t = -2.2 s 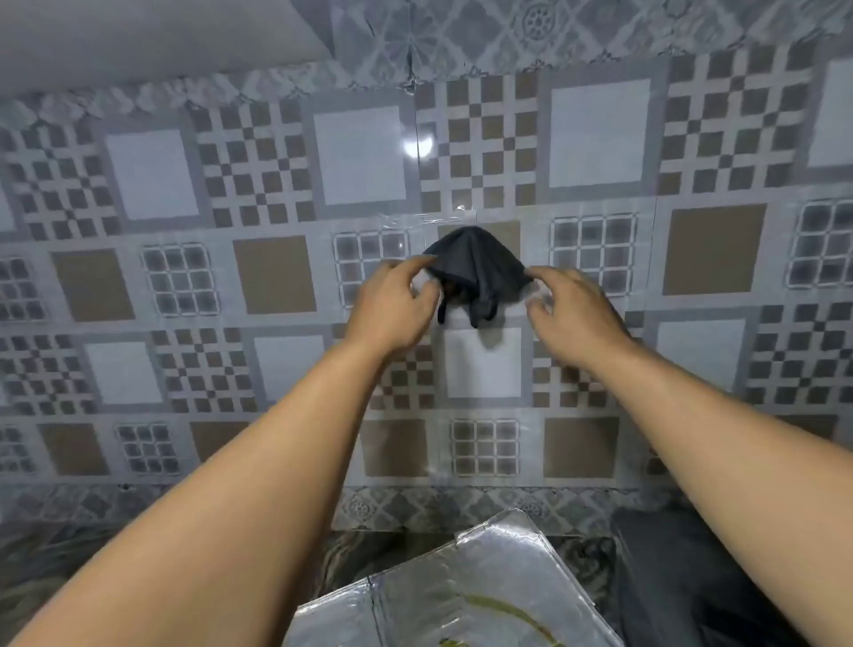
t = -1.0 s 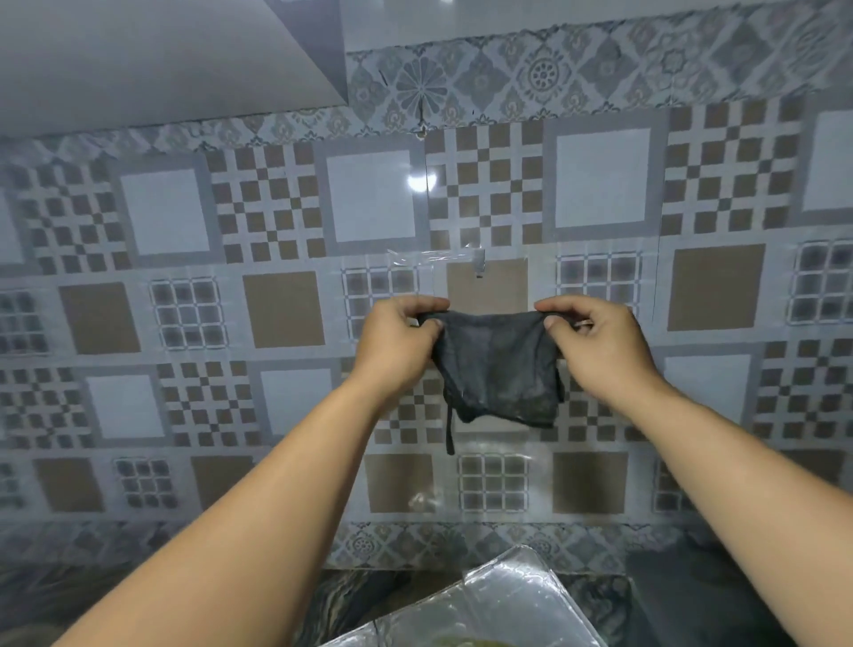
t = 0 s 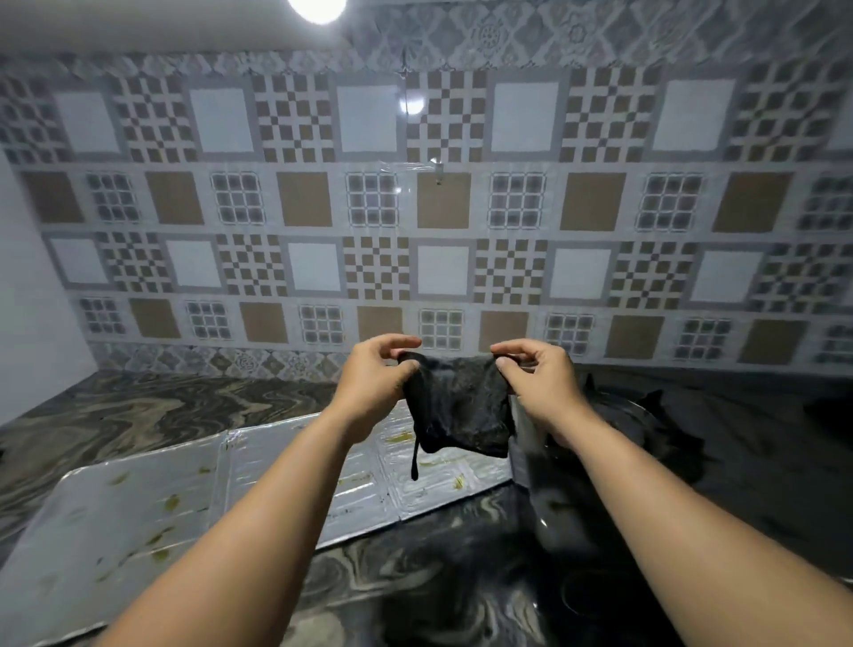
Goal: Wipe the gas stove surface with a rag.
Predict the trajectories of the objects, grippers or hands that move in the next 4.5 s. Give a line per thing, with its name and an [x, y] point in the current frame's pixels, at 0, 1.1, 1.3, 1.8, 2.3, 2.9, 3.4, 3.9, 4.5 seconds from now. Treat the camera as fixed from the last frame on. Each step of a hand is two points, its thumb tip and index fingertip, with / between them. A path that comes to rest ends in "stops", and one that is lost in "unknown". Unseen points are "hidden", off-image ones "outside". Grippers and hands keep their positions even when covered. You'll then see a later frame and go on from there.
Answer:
dark gray rag: [460, 403] [692, 376] [682, 363] [665, 359] [631, 345] [553, 367] [549, 369] [572, 361] [585, 364]
left hand: [415, 363]/[422, 344] [706, 348]/[682, 313] [684, 332]/[669, 306] [648, 309]/[635, 294] [546, 355]/[528, 335] [544, 376]/[519, 354] [544, 377]/[521, 353] [545, 375]/[524, 352] [554, 376]/[524, 352]
right hand: [500, 358]/[490, 351] [720, 347]/[728, 319] [715, 341]/[706, 319] [696, 327]/[649, 339] [636, 310]/[630, 303] [556, 363]/[550, 340] [541, 368]/[537, 344] [568, 361]/[564, 344] [589, 366]/[581, 347]

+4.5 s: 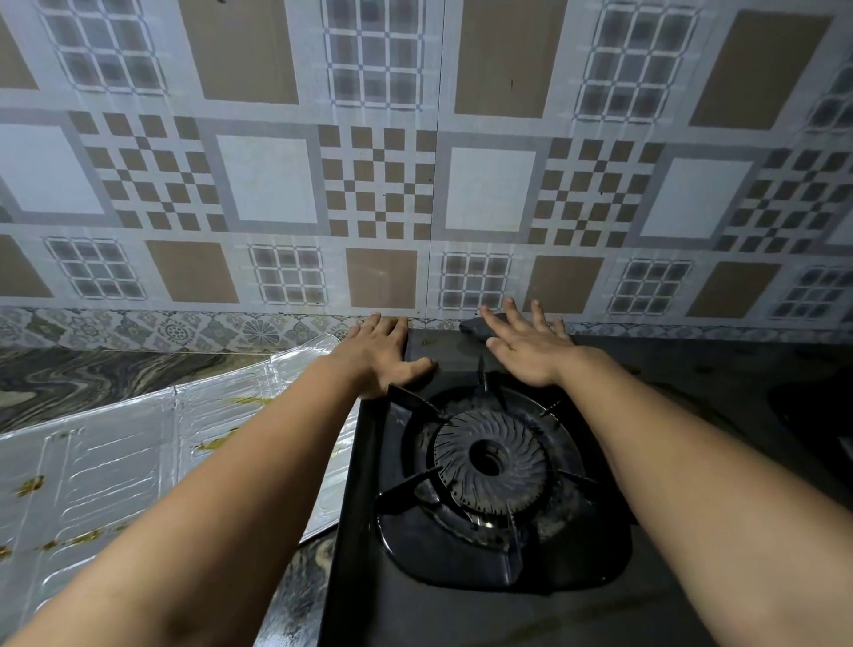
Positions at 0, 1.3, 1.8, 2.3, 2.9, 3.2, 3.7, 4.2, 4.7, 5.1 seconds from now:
dark gray rag: [485, 334] [476, 345] [573, 335] [686, 336] [768, 329] [767, 332] [641, 332] [604, 403] [643, 402] [711, 406]
left hand: [433, 358]/[401, 314] [438, 360]/[399, 312] [448, 363]/[402, 316] [442, 362]/[399, 315] [441, 362]/[397, 315] [447, 360]/[404, 314] [448, 359]/[406, 313] [451, 363]/[409, 312] [596, 361]/[568, 315] [603, 368]/[582, 327]
right hand: [488, 338]/[482, 307] [469, 351]/[448, 321] [568, 344]/[560, 317] [687, 338]/[698, 320] [760, 338]/[792, 315] [750, 343]/[788, 316] [640, 336]/[655, 313] [585, 377]/[587, 341] [644, 411]/[644, 370] [709, 405]/[716, 371]

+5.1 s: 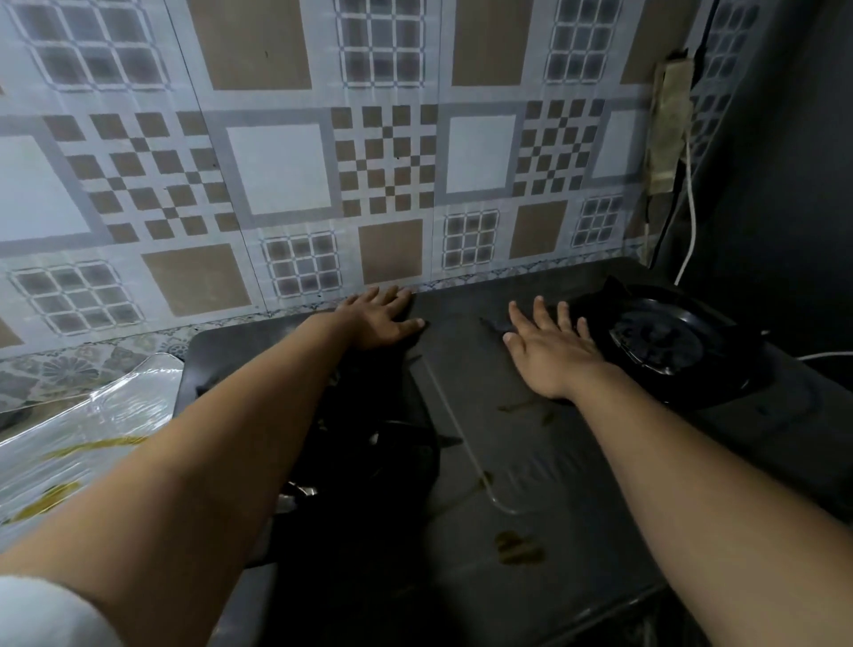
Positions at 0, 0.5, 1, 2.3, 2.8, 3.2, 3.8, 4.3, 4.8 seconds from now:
dark gray rag: [513, 331] [493, 315] [440, 381] [473, 441] [471, 453] [484, 461] [677, 446] [740, 405] [783, 389]
left hand: [425, 320]/[409, 287] [424, 320]/[406, 287] [423, 322]/[407, 288] [426, 328]/[409, 291] [433, 317]/[435, 311] [537, 390]/[549, 351] [536, 392]/[548, 358] [536, 392]/[552, 359] [542, 395]/[556, 361]
right hand: [508, 330]/[514, 301] [484, 317]/[500, 292] [429, 370]/[434, 331] [473, 461]/[484, 403] [473, 474]/[481, 412] [476, 484]/[483, 418] [663, 453]/[670, 407] [739, 415]/[745, 381] [779, 401]/[794, 373]

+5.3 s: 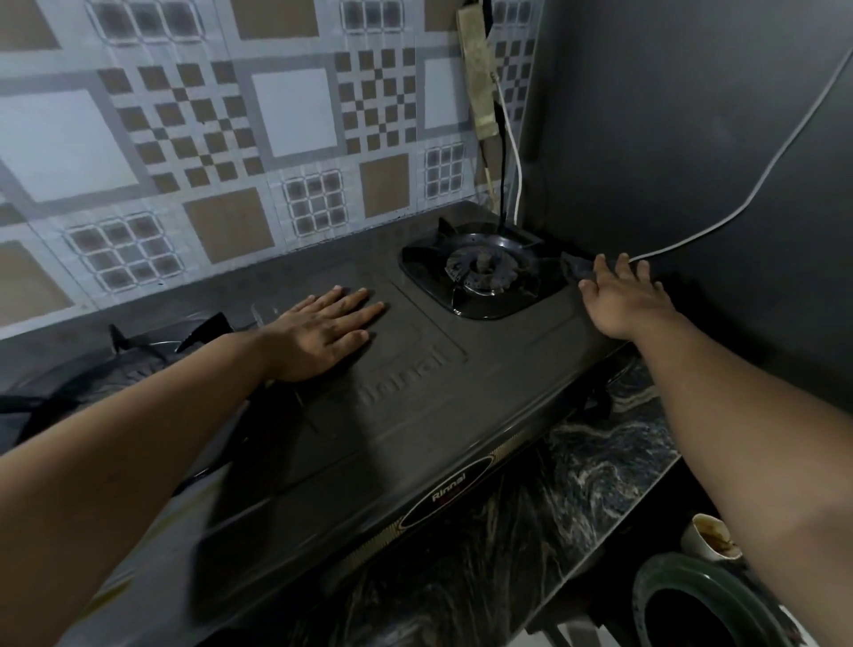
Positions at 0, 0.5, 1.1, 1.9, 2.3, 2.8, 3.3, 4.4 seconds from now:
dark gray rag: [586, 271] [543, 309] [436, 384] [368, 420] [326, 442] [167, 508] outside [286, 531]
left hand: [374, 331]/[387, 299] [366, 331]/[381, 301] [324, 328]/[335, 283] outside outside outside outside outside
right hand: [583, 278]/[602, 257] [539, 318]/[556, 293] [422, 395]/[445, 352] [361, 445]/[379, 390] [312, 467]/[337, 407] [138, 543]/[192, 461] outside [282, 555]/[283, 480]

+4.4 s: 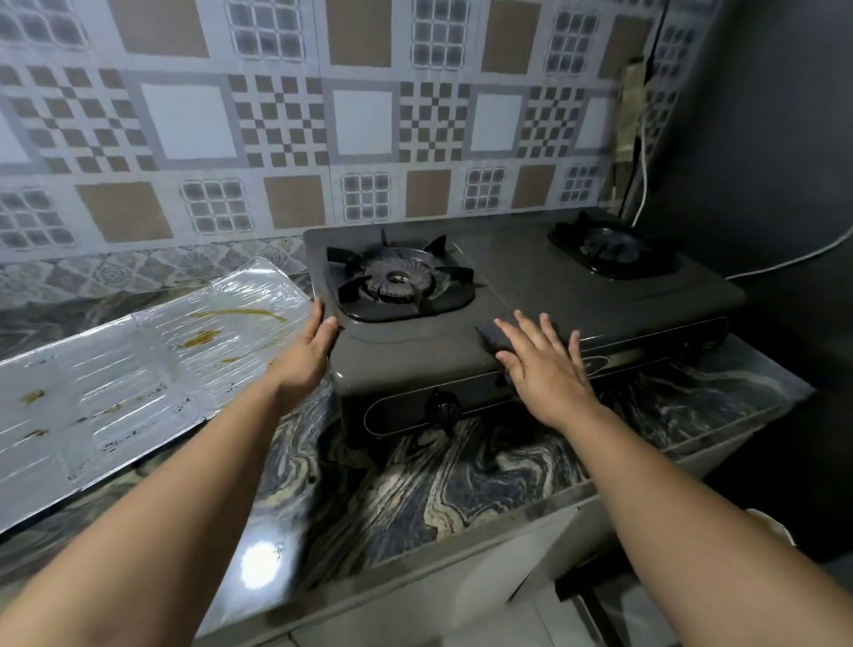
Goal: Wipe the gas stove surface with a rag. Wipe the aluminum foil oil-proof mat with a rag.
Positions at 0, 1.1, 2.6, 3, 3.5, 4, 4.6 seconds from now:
dark gray rag: [501, 343] [164, 397] outside outside outside outside outside
left hand: [335, 314]/[321, 291] outside outside outside outside outside outside
right hand: [502, 350]/[500, 319] [185, 414]/[170, 369] outside outside outside outside outside

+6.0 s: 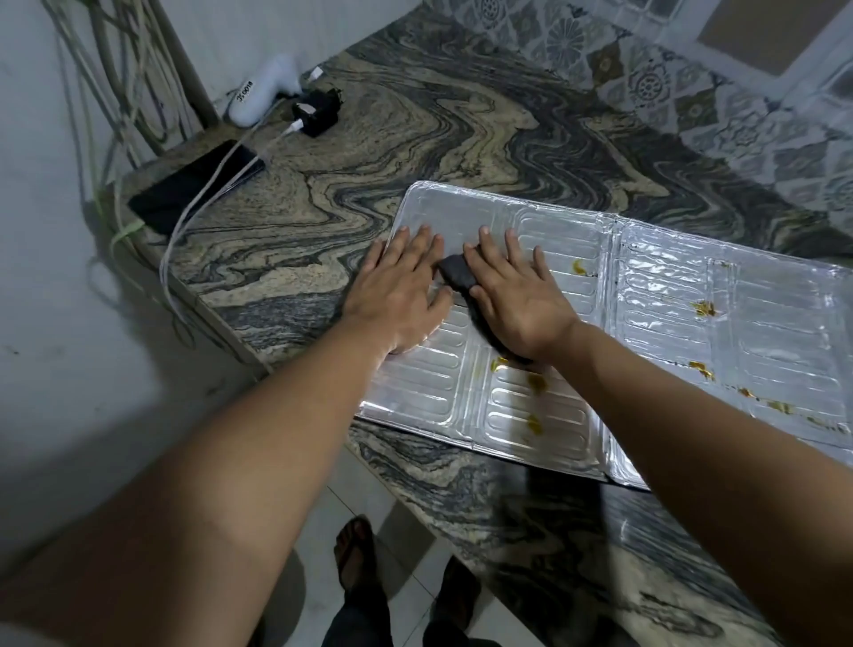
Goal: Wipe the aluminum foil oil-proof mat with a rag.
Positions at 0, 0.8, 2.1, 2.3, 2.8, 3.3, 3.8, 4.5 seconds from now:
dark gray rag: [467, 284] [491, 375] [531, 284] [538, 250] [549, 244] [568, 341] [639, 410] [653, 402]
left hand: [447, 285]/[437, 234] [442, 296]/[440, 247] [490, 332]/[481, 273] [503, 337]/[482, 273] [510, 342]/[483, 272] [507, 343]/[482, 273] [516, 343]/[505, 287] [626, 393]/[631, 340]
right hand: [474, 285]/[470, 244] [511, 400]/[503, 354] [540, 303]/[532, 267] [549, 265]/[541, 236] [561, 265]/[551, 231] [582, 370]/[569, 327] [650, 440]/[640, 390] [674, 428]/[653, 377]

